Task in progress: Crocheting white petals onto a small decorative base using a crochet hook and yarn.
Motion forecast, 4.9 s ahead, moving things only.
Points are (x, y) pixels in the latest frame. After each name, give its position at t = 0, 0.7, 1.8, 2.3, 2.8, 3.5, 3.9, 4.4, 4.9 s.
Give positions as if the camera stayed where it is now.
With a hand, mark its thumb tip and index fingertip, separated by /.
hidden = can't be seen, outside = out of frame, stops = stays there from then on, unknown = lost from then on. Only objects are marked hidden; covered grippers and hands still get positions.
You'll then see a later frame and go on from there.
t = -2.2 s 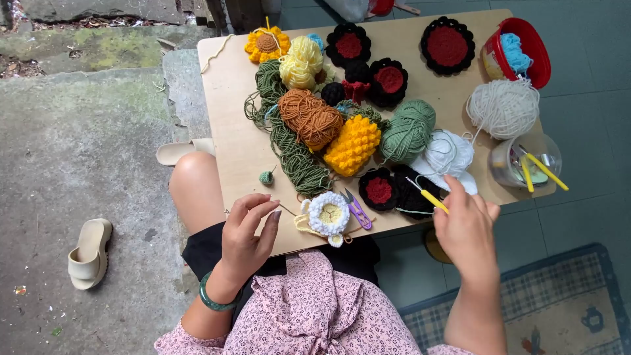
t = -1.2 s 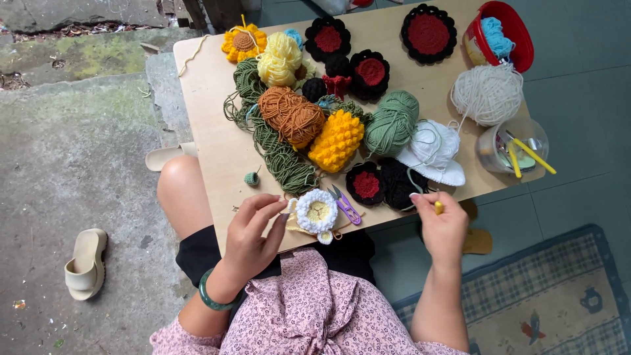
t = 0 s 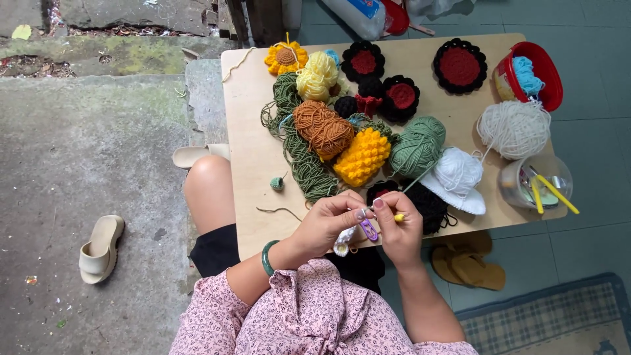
yellow-handled crochet hook: (397, 217) (388, 235) (379, 217) (373, 221) (377, 233) (375, 239) (379, 227) (391, 240) (378, 248)
sage green yarn end with crochet stitches: (370, 209) (357, 206) (359, 203) (361, 208) (365, 225) (365, 216) (360, 214) (362, 222) (365, 219)
left hand: (367, 213)/(371, 214) (356, 202)/(360, 193) (357, 205)/(361, 198) (355, 210)/(357, 209) (359, 227)/(357, 230) (359, 224)/(363, 221) (357, 221)/(363, 220) (360, 222)/(360, 232) (359, 226)/(365, 228)
right hand: (379, 198)/(375, 212) (365, 216)/(361, 217) (378, 224)/(382, 215) (376, 228)/(372, 218) (381, 237)/(376, 230) (372, 240)/(370, 233) (379, 231)/(381, 222) (386, 245)/(387, 236) (377, 242)/(367, 213)

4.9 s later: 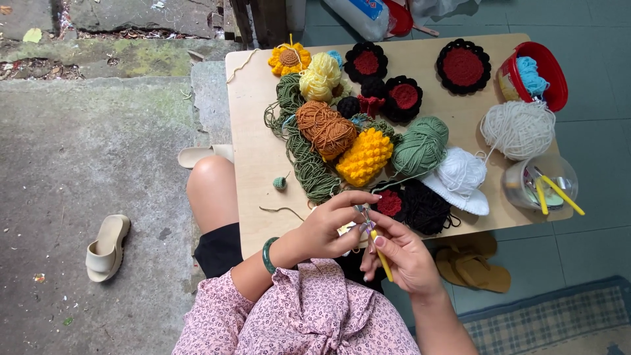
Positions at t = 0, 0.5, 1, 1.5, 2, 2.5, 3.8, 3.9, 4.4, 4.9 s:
yellow-handled crochet hook: (379, 247) (376, 230) (377, 232) (378, 230) (380, 230) (380, 234) (399, 242) (398, 239) (392, 236) (391, 238)
sage green yarn end with crochet stitches: (366, 217) (371, 214) (366, 214) (362, 218) (364, 218) (372, 219) (385, 231) (384, 224) stops
left hand: (359, 224)/(365, 225) (364, 215)/(368, 222) (360, 215)/(358, 224) (353, 214)/(362, 214) (354, 216)/(363, 216) (353, 229)/(362, 232) (363, 232)/(368, 231) (368, 217)/(381, 218) (375, 227)/(384, 212) (374, 222)/(387, 214)
right hand: (377, 241)/(368, 212) (374, 235)/(378, 209) (376, 237)/(375, 218) (378, 239)/(376, 222) (379, 240)/(376, 224) (381, 236)/(379, 214) (403, 248)/(397, 227) (399, 245)/(394, 226) (392, 241)/(388, 220) (390, 244)/(386, 225)

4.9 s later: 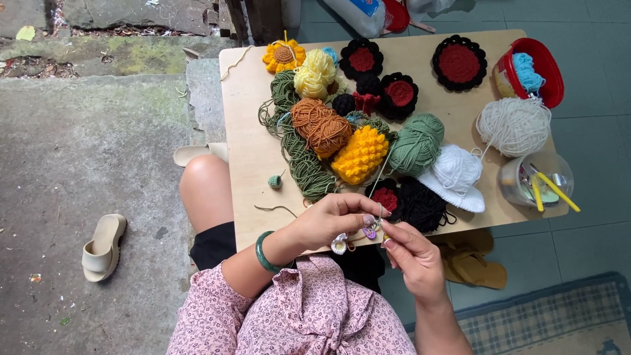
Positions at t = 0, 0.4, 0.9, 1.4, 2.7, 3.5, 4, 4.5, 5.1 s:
yellow-handled crochet hook: (387, 238) (386, 235) (385, 217) (381, 219) (387, 222) (389, 224) (392, 234) (386, 234) (386, 222)
sage green yarn end with crochet stitches: (377, 222) (373, 223) (379, 204) (372, 207) (371, 209) (370, 210) (375, 219) (375, 220) (375, 212)
left hand: (371, 221)/(384, 213) (368, 225)/(378, 218) (380, 209)/(383, 196) (369, 208)/(377, 193) (365, 211)/(377, 191) (360, 212)/(378, 198) (365, 221)/(386, 205) (365, 224)/(387, 206) (371, 216)/(385, 199)
right hand: (387, 244)/(383, 224) (388, 244)/(380, 228) (385, 221)/(384, 202) (386, 225)/(376, 209) (385, 224)/(387, 212) (389, 226)/(387, 217) (394, 236)/(388, 224) (387, 236)/(382, 218) (390, 230)/(382, 212)

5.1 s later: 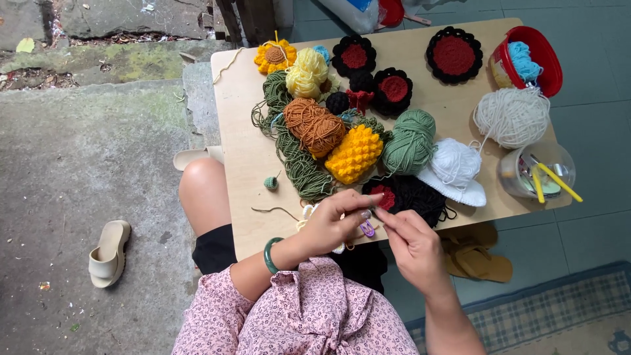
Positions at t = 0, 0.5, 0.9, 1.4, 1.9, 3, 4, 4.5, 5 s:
yellow-handled crochet hook: (383, 220) (377, 218) (385, 228) (379, 218) (389, 221) (384, 232) (391, 232) (385, 221) (389, 218)
left hand: (367, 214)/(381, 196) (362, 212)/(372, 191) (371, 217)/(385, 189) (367, 210)/(375, 183) (358, 210)/(375, 191) (362, 227)/(382, 212) (369, 225)/(385, 202) (363, 213)/(391, 194) (365, 210)/(384, 185)
right hand: (387, 227)/(378, 209) (380, 220)/(370, 206) (389, 231)/(381, 214) (382, 219)/(379, 206) (387, 222)/(386, 215) (389, 236)/(376, 226) (394, 232)/(385, 215) (388, 225)/(381, 211) (387, 219)/(387, 210)

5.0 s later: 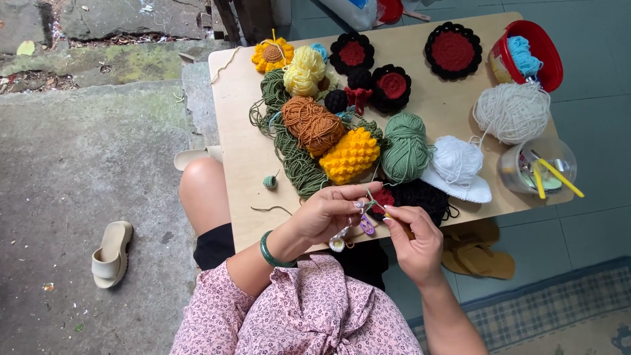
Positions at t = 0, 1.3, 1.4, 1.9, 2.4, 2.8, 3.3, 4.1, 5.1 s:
yellow-handled crochet hook: (388, 216) (390, 231) (388, 231) (385, 230) (383, 218) (378, 213) (389, 228) (390, 219) (385, 227)
sage green yarn end with crochet stitches: (368, 206) (374, 217) (375, 219) (371, 221) (373, 204) (368, 201) (376, 212) (371, 210) (374, 217)
left hand: (364, 208)/(383, 183) (369, 224)/(389, 194) (366, 226)/(384, 197) (364, 228)/(384, 213) (371, 208)/(381, 183) (363, 209)/(373, 184) (372, 215)/(386, 192) (370, 215)/(387, 188) (368, 222)/(389, 195)
right hand: (386, 217)/(387, 208) (392, 230)/(383, 212) (388, 230)/(379, 211) (388, 235)/(374, 224) (383, 219)/(374, 202) (377, 213)/(372, 200) (391, 229)/(383, 211) (389, 219)/(388, 209) (388, 229)/(381, 212)

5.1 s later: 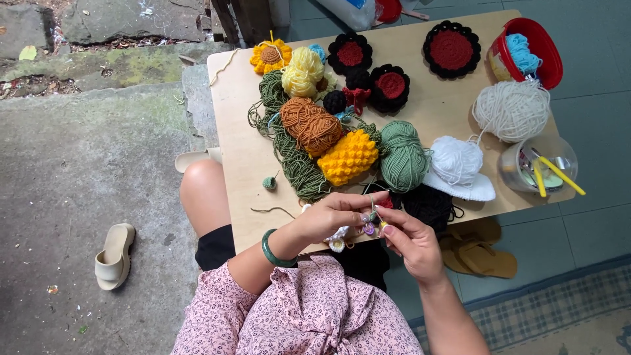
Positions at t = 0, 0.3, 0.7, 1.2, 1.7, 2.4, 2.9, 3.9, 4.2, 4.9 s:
yellow-handled crochet hook: (384, 227) (383, 228) (383, 229) (385, 216) (379, 215) (383, 222) (386, 216) (393, 221) (394, 224) (391, 230)
sage green yarn end with crochet stitches: (372, 217) (373, 222) (369, 221) (375, 204) (367, 205) (373, 209) (371, 210) (364, 212) (363, 214) (368, 219)
left hand: (366, 222)/(386, 195) (366, 227)/(386, 209) (360, 224)/(382, 212) (372, 211)/(382, 195) (366, 207)/(378, 184) (363, 213)/(379, 195) (367, 214)/(383, 187) (355, 214)/(382, 199) (352, 214)/(378, 203) (359, 225)/(390, 212)
right hand: (387, 229)/(379, 212) (384, 227)/(376, 209) (387, 233)/(373, 222) (391, 219)/(377, 204) (385, 217)/(373, 204) (383, 223)/(376, 208) (384, 217)/(384, 204) (390, 221)/(385, 212) (391, 222)/(387, 218) (393, 231)/(390, 220)

